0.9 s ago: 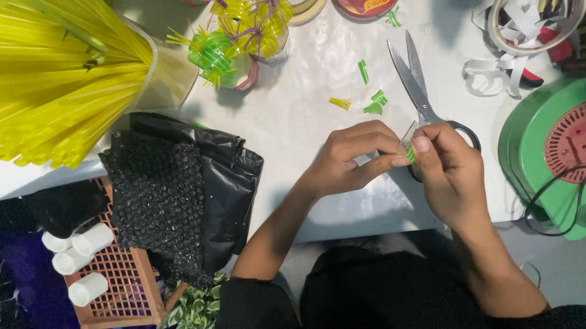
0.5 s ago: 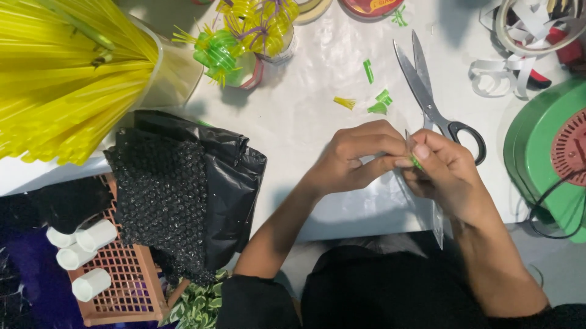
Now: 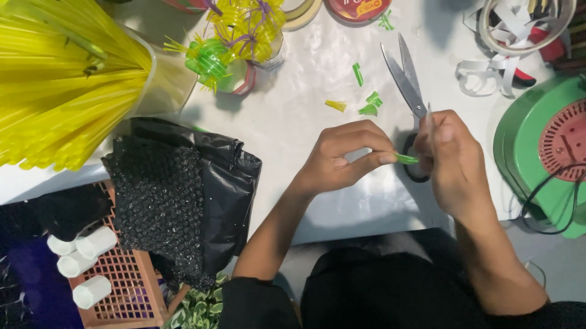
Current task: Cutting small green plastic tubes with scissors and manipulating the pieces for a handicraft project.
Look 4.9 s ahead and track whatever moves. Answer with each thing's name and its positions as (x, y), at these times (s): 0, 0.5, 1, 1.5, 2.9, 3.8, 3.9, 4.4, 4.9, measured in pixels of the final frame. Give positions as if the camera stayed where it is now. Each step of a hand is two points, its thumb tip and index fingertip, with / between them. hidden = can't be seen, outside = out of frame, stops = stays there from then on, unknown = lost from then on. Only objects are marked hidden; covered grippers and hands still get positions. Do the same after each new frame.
small green plastic straw piece: (406, 159) (407, 148) (402, 156) (401, 158) (402, 171) (411, 157) (411, 156) (414, 158) (408, 159)
clear plastic ruler: (430, 128) (408, 133) (407, 138) (405, 148) (398, 154) (421, 133) (416, 138) (405, 140) (404, 135)
left hand: (392, 158)/(392, 159) (393, 150)/(393, 154) (395, 159)/(402, 157) (394, 157)/(400, 155) (392, 164)/(397, 164) (396, 160)/(395, 164) (397, 159)/(396, 162) (399, 159)/(400, 164) (400, 160)/(405, 158)
right hand: (439, 124)/(421, 147) (406, 147)/(412, 141) (409, 145)/(416, 163) (403, 158)/(411, 174) (404, 154)/(413, 181) (427, 140)/(408, 135) (421, 142)/(408, 131) (424, 155)/(393, 124) (411, 141)/(402, 142)

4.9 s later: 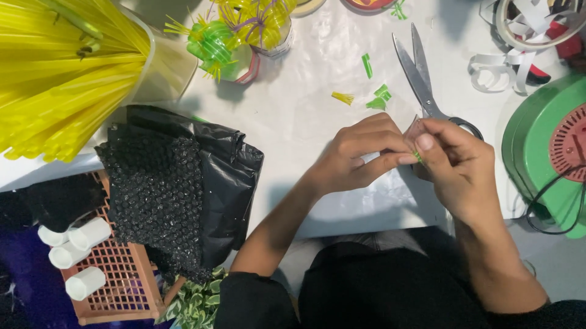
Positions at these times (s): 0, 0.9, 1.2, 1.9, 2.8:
clear plastic ruler: (414, 132) (413, 135) (409, 136) (414, 135) (403, 142)
right hand: (420, 137)/(410, 139) (437, 150)/(402, 116) (415, 141)/(400, 137) (428, 158)/(415, 164) (431, 157)/(381, 126)

